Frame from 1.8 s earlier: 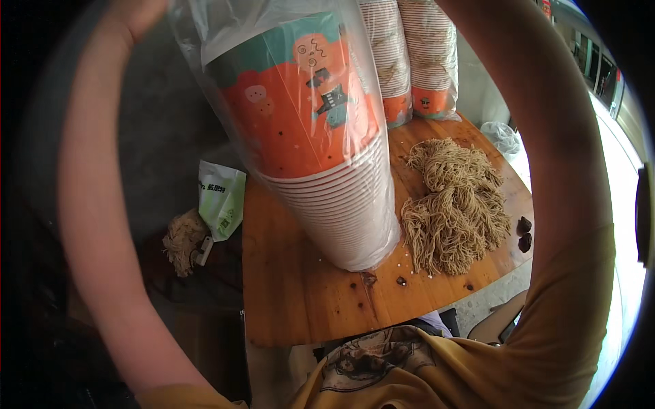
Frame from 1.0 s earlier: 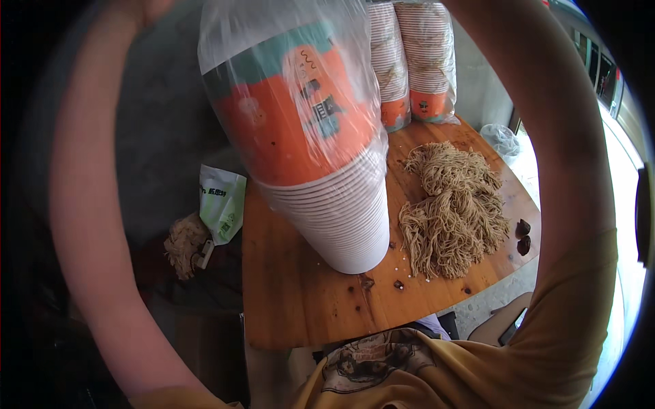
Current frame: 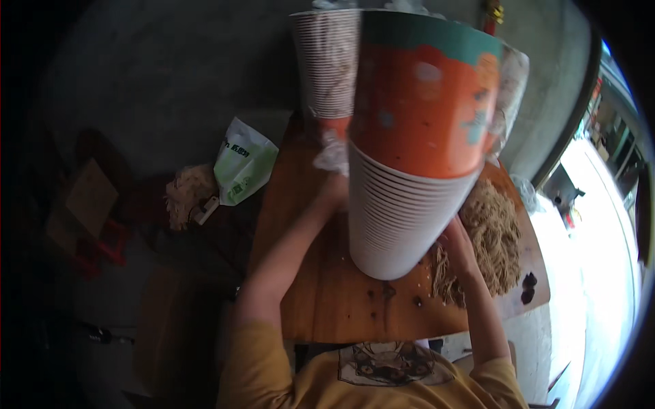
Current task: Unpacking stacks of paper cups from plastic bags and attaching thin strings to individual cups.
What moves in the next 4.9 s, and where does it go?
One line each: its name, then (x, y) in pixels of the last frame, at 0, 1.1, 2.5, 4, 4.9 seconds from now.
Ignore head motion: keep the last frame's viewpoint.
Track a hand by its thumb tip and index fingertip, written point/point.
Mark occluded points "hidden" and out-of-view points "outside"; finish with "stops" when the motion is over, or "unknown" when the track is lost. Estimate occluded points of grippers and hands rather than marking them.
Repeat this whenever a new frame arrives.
clear plastic bag: (332, 155) (371, 135) hidden (402, 132) hidden
tall stack of orange paper cups: (409, 184) (409, 184) (407, 187) (473, 136) (473, 136)
short stack of orange paper cups: hidden hidden hidden (454, 68) (396, 221)
orange paper cup: (425, 97) (425, 97) (423, 101) (454, 32) (407, 203)
left hand: (359, 180)/(358, 170) (381, 155)/(380, 150) (368, 232)/(366, 195) (444, 71)/(407, 28) (376, 261)/(353, 202)
right hand: (449, 212)/(435, 203) (386, 155)/(390, 139) (431, 253)/(438, 192) (470, 92)/(483, 60) (412, 266)/(437, 205)

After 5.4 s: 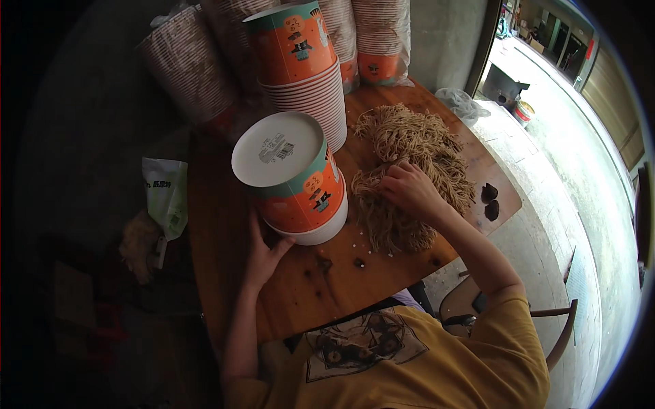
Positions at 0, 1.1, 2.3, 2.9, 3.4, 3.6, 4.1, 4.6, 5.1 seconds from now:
short stack of orange paper cups: (299, 194) (300, 167) stops
orange paper cup: (292, 176) (223, 176) (264, 241) stops
thin tan string: hidden hidden hidden (369, 234) (364, 240) (354, 266) (352, 260) (365, 242) (371, 241)
left hand: (295, 242)/(256, 200) (173, 201)/(188, 173) (295, 298)/(289, 282) (332, 271)/(328, 250) (311, 293)/(312, 288) (323, 304)/(329, 293) (320, 305)/(323, 297) (356, 265)/(355, 245) (365, 251)/(361, 241)
right hand: (384, 192)/(384, 183) (307, 195)/(285, 108) (387, 191)/(386, 186) (350, 257)/(350, 255) (340, 279)/(330, 268) (380, 253)/(368, 237) (383, 229)/(379, 222) (383, 229)/(379, 226) (387, 221)/(385, 217)

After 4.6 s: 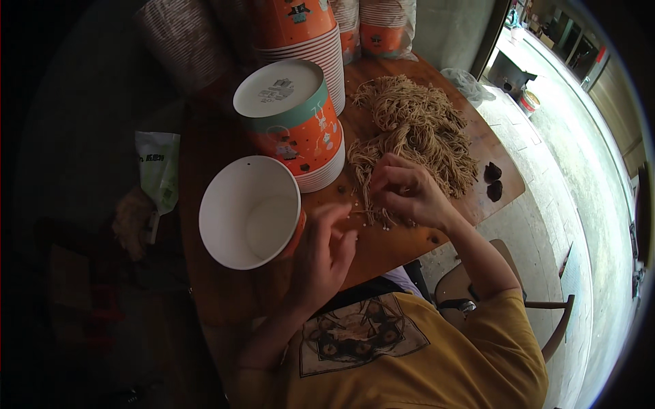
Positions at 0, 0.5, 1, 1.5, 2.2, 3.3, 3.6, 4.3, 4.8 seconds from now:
orange paper cup: (252, 213) (252, 213) (252, 213) (252, 213) (252, 213) (250, 215) (240, 225) (242, 223) (256, 215)
thin tan string: (362, 212) (369, 211) (352, 233) (349, 248) (324, 278) (336, 260) (346, 246) (331, 245) (311, 240)
left hand: (351, 236)/(351, 214) (362, 222)/(357, 212) (353, 253)/(349, 235) (324, 278)/(320, 276) (314, 291)/(308, 286) (245, 268)/(248, 252) (266, 267)/(261, 242) (273, 264)/(273, 239) (294, 240)/(292, 239)
right hand: (382, 198)/(378, 195) (386, 189)/(385, 184) (374, 237)/(375, 230) (389, 216)/(387, 207) (326, 274)/(329, 272) (324, 268)/(325, 267) (302, 256)/(303, 254) (287, 248)/(292, 248) (308, 241)/(314, 241)

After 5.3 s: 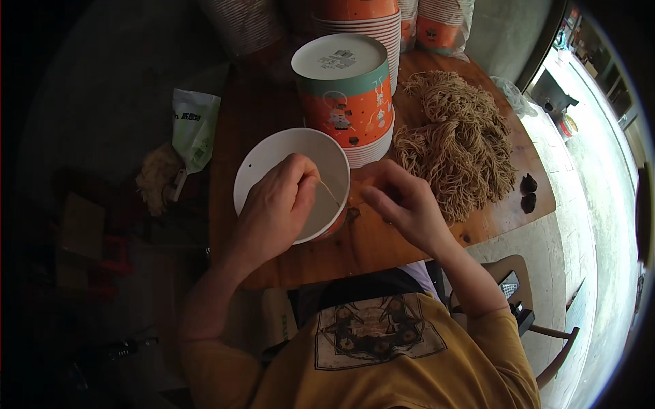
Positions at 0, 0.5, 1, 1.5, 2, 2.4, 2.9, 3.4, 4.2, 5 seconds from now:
thin tan string: (332, 194) (338, 183) (347, 187) (362, 187) (364, 187) (359, 193) (360, 198) (361, 198) (358, 202) (356, 203)
left hand: (312, 183)/(309, 178) (340, 203)/(345, 193) (347, 188)/(354, 189) (359, 189)/(365, 194) (354, 187)/(366, 188) (354, 203)/(356, 187) (354, 205)/(355, 185) (351, 202)/(362, 175) (348, 208)/(355, 185) (350, 207)/(348, 201)
right hand: (365, 192)/(364, 184) (342, 189)/(338, 191) (357, 188)/(350, 177) (384, 160)/(386, 154) (354, 217)/(370, 208) (371, 197)/(376, 185) (373, 206)/(378, 196) (365, 205)/(372, 194) (365, 209)/(371, 200) (364, 212)/(368, 204)

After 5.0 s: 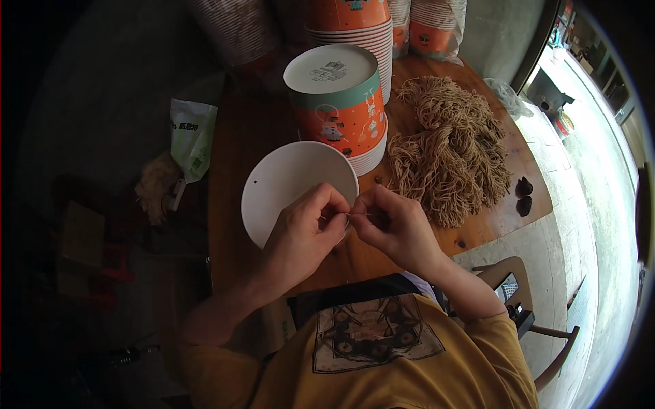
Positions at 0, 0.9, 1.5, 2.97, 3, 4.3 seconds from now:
thin tan string: (349, 214) (354, 211) (356, 210) (366, 206) (367, 206) (371, 211)
left hand: (344, 218)/(342, 212) (345, 214)/(344, 209) (347, 213)/(349, 202) (361, 213)/(361, 214) stops
right hand: (357, 222)/(361, 214) (358, 218)/(362, 213) (360, 217)/(366, 211) (374, 208)/(371, 216) (376, 205)/(372, 214) (379, 212)/(376, 214)

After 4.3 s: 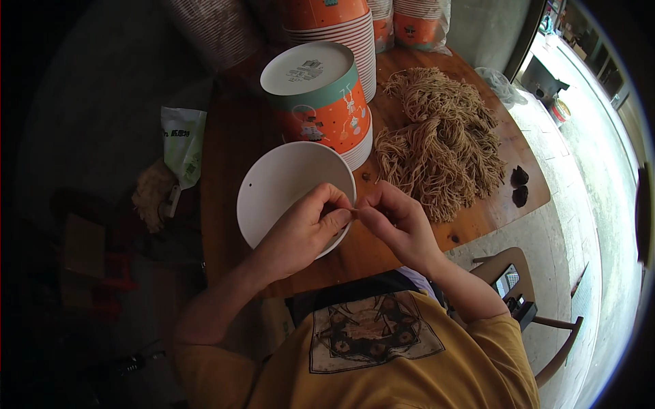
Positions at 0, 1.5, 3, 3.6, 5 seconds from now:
orange paper cup: (294, 191) (294, 191) (294, 191) (294, 191) (279, 200)
thin tan string: (355, 210) (348, 213) (350, 214) (351, 213) (292, 200)
left hand: (348, 214)/(346, 211) (332, 203)/(331, 200) (341, 210)/(338, 207) (341, 215)/(330, 205) (231, 233)/(238, 235)
right hand: (363, 211)/(361, 213) (363, 217)/(364, 225) (356, 223)/(366, 211) (361, 224)/(365, 211) (396, 153)/(359, 149)

